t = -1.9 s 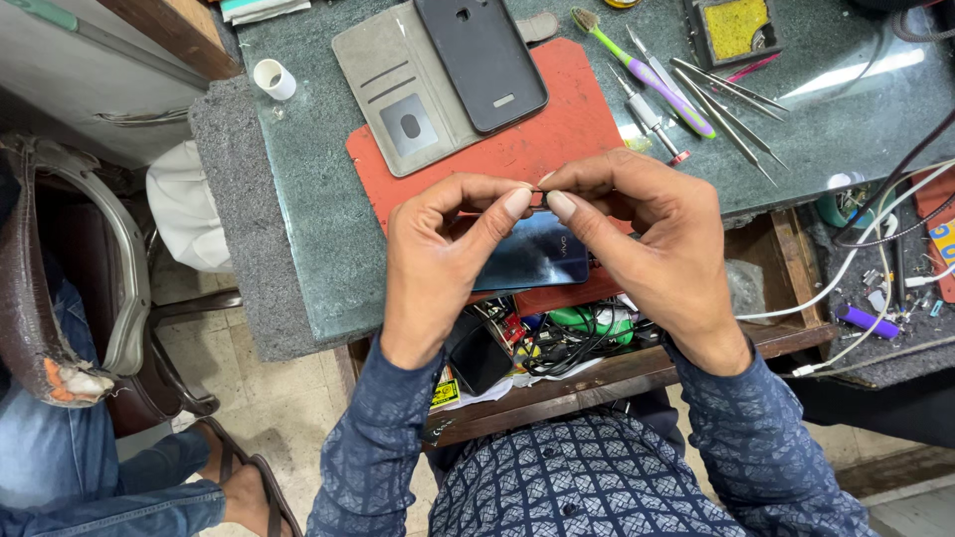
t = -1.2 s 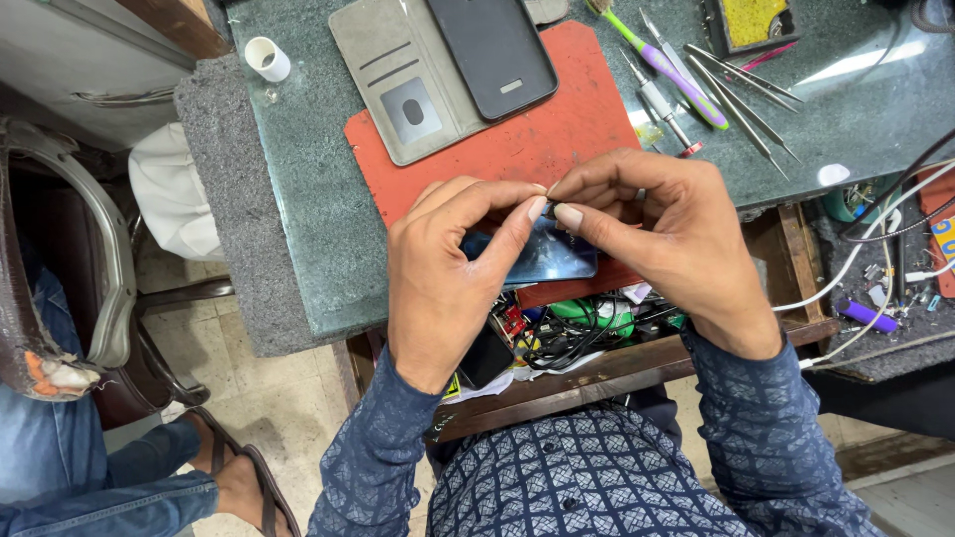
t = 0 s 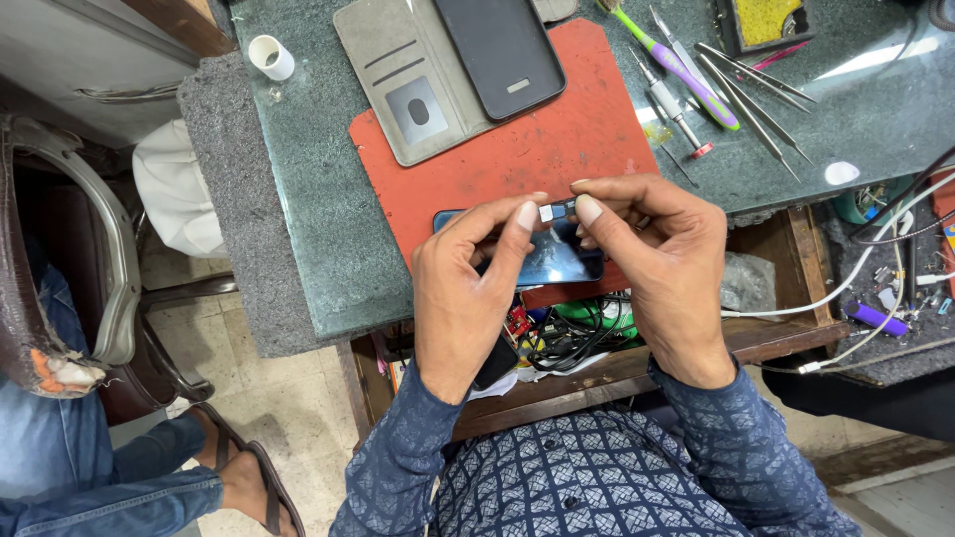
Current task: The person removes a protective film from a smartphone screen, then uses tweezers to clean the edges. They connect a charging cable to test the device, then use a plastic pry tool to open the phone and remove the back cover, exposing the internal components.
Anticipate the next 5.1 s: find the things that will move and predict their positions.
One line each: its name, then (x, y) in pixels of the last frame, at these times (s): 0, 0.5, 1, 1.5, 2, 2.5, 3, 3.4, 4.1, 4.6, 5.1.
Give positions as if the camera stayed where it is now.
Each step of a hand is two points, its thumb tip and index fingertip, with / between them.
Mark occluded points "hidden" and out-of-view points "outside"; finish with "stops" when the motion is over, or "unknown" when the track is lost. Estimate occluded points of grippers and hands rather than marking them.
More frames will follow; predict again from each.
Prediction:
blue smartphone with black screen: (530, 251) (526, 248) (514, 215) (460, 209) (458, 211) (454, 213) (440, 217) (443, 220) (543, 331) (487, 164) (521, 63)
small SIM card tray: (557, 212) (642, 195) (649, 209) (554, 272) (541, 276) (539, 273) hidden hidden hidden hidden hidden
left hand: (530, 213)/(538, 199) (531, 299)/(543, 211) (507, 238)/(499, 205) (425, 214)/(474, 202) (427, 215)/(474, 204) (437, 224)/(464, 200) (426, 232)/(438, 194) (427, 248)/(413, 196) (480, 274)/(594, 280) (370, 105)/(530, 61) outside
right hand: (584, 208)/(581, 186) (672, 193)/(668, 172) (682, 211)/(681, 187) (586, 274)/(584, 245) (569, 278)/(567, 250) (553, 277)/(554, 253) (536, 288)/(533, 265) (537, 279)/(540, 236) (574, 215)/(562, 154) (661, 95)/(642, 77) (670, 87)/(638, 70)

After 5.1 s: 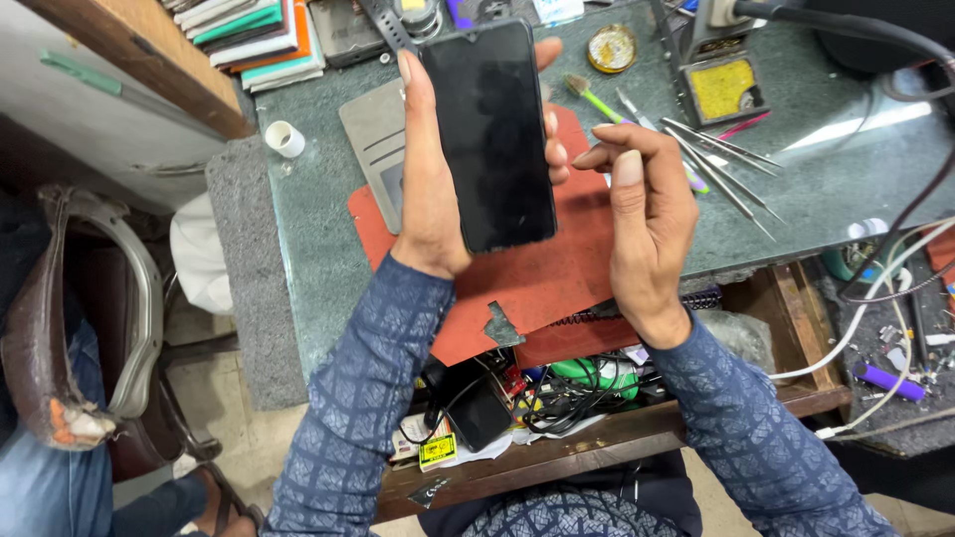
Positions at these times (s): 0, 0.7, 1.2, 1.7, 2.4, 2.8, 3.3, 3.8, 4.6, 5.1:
blue smartphone with black screen: (489, 137) (496, 107) (499, 116) (549, 160) (597, 212) (595, 213) (596, 219) (588, 201) (598, 201) (548, 162)
left hand: (397, 60)/(547, 53) (411, 24)/(560, 27) (412, 40)/(564, 49) (498, 61)/(626, 119) (588, 145)/(631, 216) (583, 134)/(633, 216) (588, 142)/(651, 225) (560, 114)/(644, 182) (573, 134)/(636, 200) (502, 72)/(627, 140)
right hand: (629, 155)/(603, 141) (594, 163)/(559, 175) (561, 188)/(554, 192) (658, 158)/(667, 108) (653, 164)/(661, 165) (655, 160)/(654, 155) (701, 147)/(666, 165) (661, 181)/(648, 146) (670, 174)/(659, 151) (730, 213)/(754, 186)

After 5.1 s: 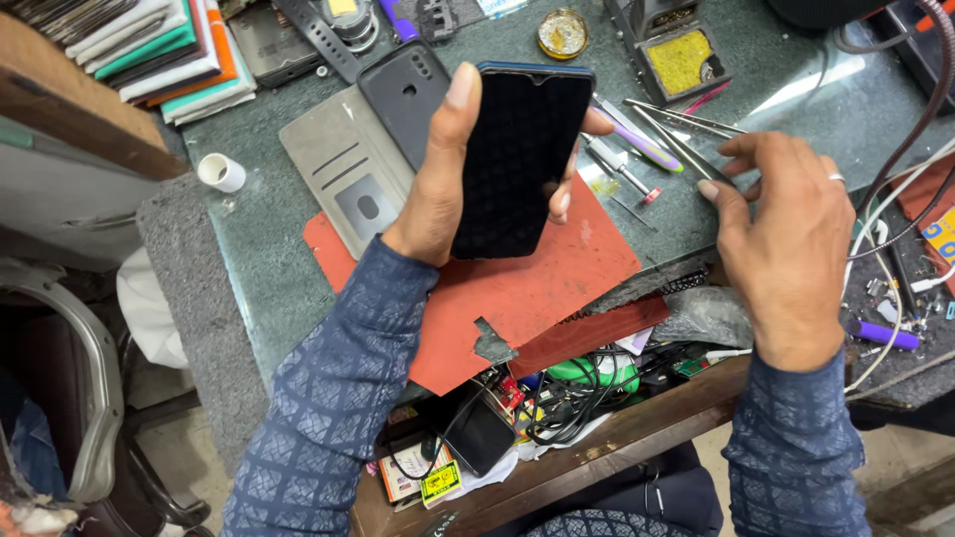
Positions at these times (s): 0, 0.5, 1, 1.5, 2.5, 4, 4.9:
blue smartphone with black screen: (518, 160) (528, 173) (535, 180) (542, 186) stops
long steel tweezers: (686, 151) (811, 47) (741, 84) (740, 113) (735, 134) (725, 138) (724, 128)
left hand: (453, 66)/(597, 125) (479, 80)/(607, 138) (498, 85)/(614, 150) (503, 95)/(612, 143) (508, 100)/(614, 151) (514, 105)/(621, 141) (512, 93)/(616, 140)
right hand: (710, 188)/(730, 157) (748, 88)/(743, 93) (630, 97)/(669, 86) (627, 113)/(666, 93) (628, 117)/(665, 105) (627, 116)/(667, 117) (629, 119)/(665, 114)

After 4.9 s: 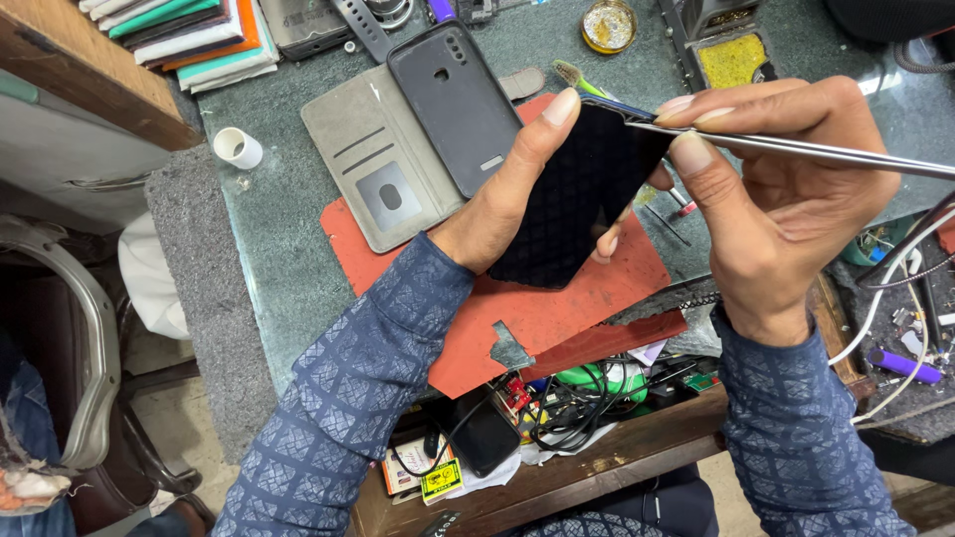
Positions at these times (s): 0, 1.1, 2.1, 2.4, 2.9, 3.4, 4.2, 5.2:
blue smartphone with black screen: (577, 194) (548, 157) (483, 137) (488, 161) (481, 161) (468, 132) (412, 90) (416, 90)
long steel tweezers: (791, 149) (846, 77) (651, 106) stops
white charging cable: (876, 301) (876, 301) (876, 301) (876, 301) (891, 273) (821, 275) (812, 171) (818, 167)
left hand: (561, 92)/(661, 149) (479, 41)/(628, 121) (391, 49)/(525, 85) (426, 93)/(511, 125) (410, 109)/(505, 136) (352, 30)/(496, 73) (293, 29)/outside (286, 50)/outside
right hand: (682, 129)/(723, 128) (756, 72)/(767, 89) (710, 131)/(716, 107) (674, 392)/(618, 372) (729, 385)/(739, 363) (673, 389)/(630, 360) (512, 220)/(513, 201) (517, 218)/(530, 211)

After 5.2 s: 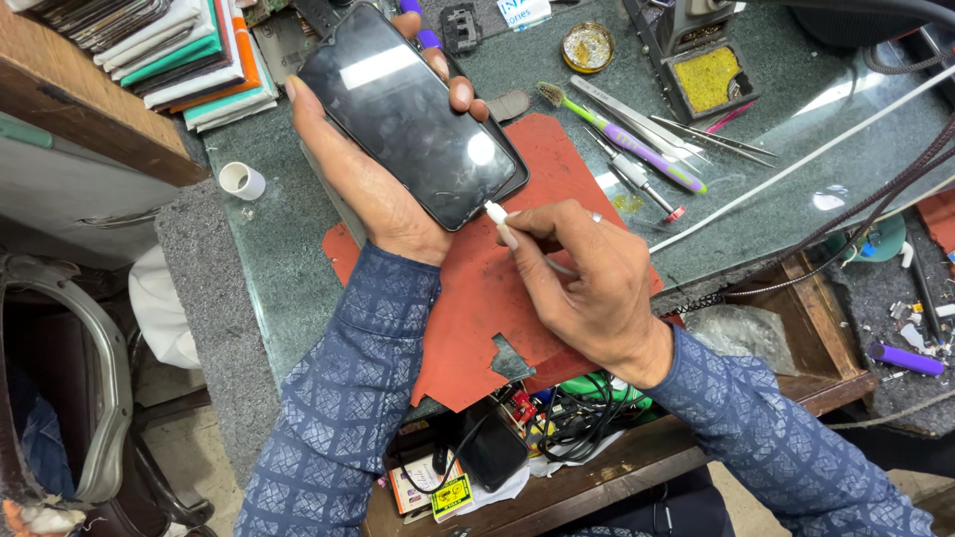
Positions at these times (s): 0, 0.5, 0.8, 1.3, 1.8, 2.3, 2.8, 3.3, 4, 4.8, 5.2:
blue smartphone with black screen: (407, 116) (404, 120) (408, 121) (417, 119) (412, 120) (384, 137) (380, 138) (379, 141) (385, 142) (442, 124) (444, 121)
white charging cable: (791, 169) (783, 173) (781, 169) (783, 169) (784, 179) (834, 154) (829, 124) (830, 120) (838, 122) (814, 160) (801, 171)
left hand: (284, 87)/(406, 22) (285, 90)/(399, 26) (289, 87)/(405, 27) (295, 87)/(419, 29) (290, 84)/(422, 34) (278, 87)/(390, 42) (288, 84)/(385, 56) (281, 80)/(385, 52) (280, 77)/(393, 34) (311, 66)/(475, 12) (315, 65)/(478, 6)
right hand: (510, 232)/(522, 224) (511, 233)/(521, 223) (511, 236)/(519, 220) (514, 236)/(520, 223) (511, 247)/(512, 234) (479, 249)/(493, 232) (459, 233)/(479, 232) (453, 237)/(477, 234) (464, 245)/(484, 230) (503, 243)/(511, 220) (503, 243)/(513, 222)

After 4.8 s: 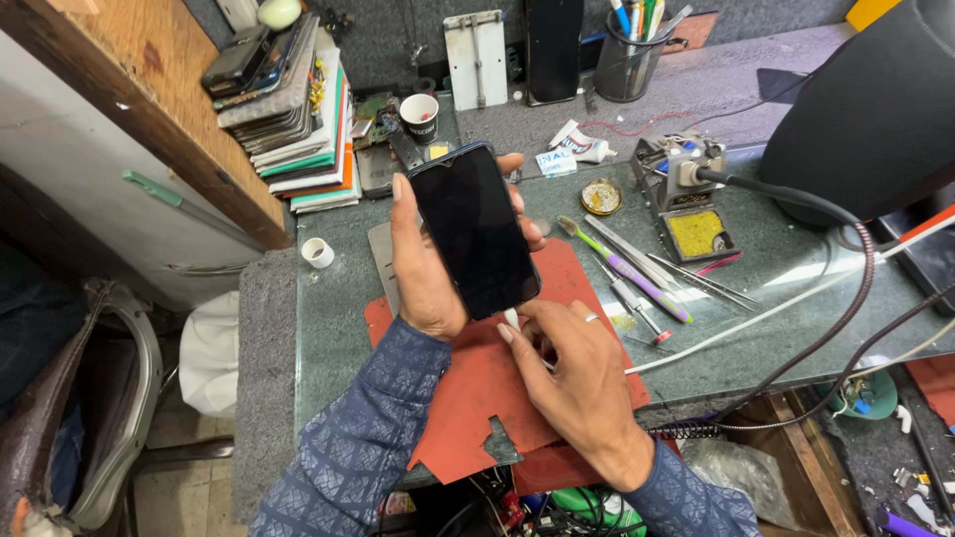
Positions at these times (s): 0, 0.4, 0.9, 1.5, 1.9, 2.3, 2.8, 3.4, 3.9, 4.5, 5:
white charging cable: (776, 306) (764, 313) stops

